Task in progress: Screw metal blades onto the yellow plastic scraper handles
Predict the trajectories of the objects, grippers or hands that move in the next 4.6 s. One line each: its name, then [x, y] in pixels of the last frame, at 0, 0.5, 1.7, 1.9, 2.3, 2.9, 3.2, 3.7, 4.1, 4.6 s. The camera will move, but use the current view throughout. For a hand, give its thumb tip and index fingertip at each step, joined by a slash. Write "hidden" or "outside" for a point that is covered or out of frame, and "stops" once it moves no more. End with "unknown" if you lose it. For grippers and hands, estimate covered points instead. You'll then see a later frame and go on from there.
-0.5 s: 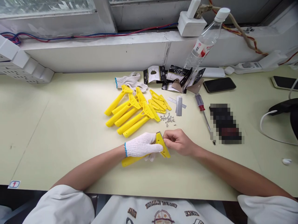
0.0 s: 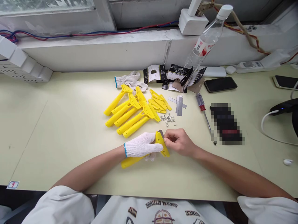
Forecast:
yellow plastic clamp plate: [162, 144] [162, 145] [159, 134] [159, 132] [163, 128] [160, 129] [159, 130] [161, 128] [170, 117] [159, 132]
metal scraper blade: [165, 141] [165, 141] [159, 129] [160, 130] [160, 131] [157, 132] stops
left hand: [163, 149]/[160, 151] [162, 150]/[159, 151] [162, 138]/[162, 140] [162, 137]/[163, 141] [162, 137]/[163, 140] [160, 136]/[162, 139] [160, 136]/[163, 137] [160, 137]/[163, 139] [160, 136]/[161, 140] [157, 142]/[161, 141]
right hand: [165, 141]/[170, 144] [166, 141]/[171, 144] [162, 142]/[174, 142] [164, 138]/[175, 143] [167, 135]/[174, 144] [162, 136]/[174, 142] [161, 137]/[174, 143] [164, 134]/[174, 143] [174, 123]/[171, 133] [165, 139]/[174, 146]

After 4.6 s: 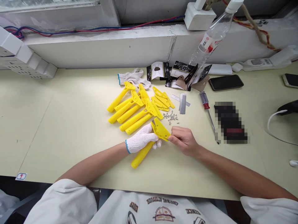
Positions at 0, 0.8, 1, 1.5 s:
left hand: [160, 140]/[164, 139] [163, 133]/[161, 142] [162, 132]/[163, 141] [163, 135]/[164, 140]
right hand: [168, 136]/[177, 144] [162, 141]/[176, 145] [167, 137]/[176, 142] [167, 137]/[172, 141]

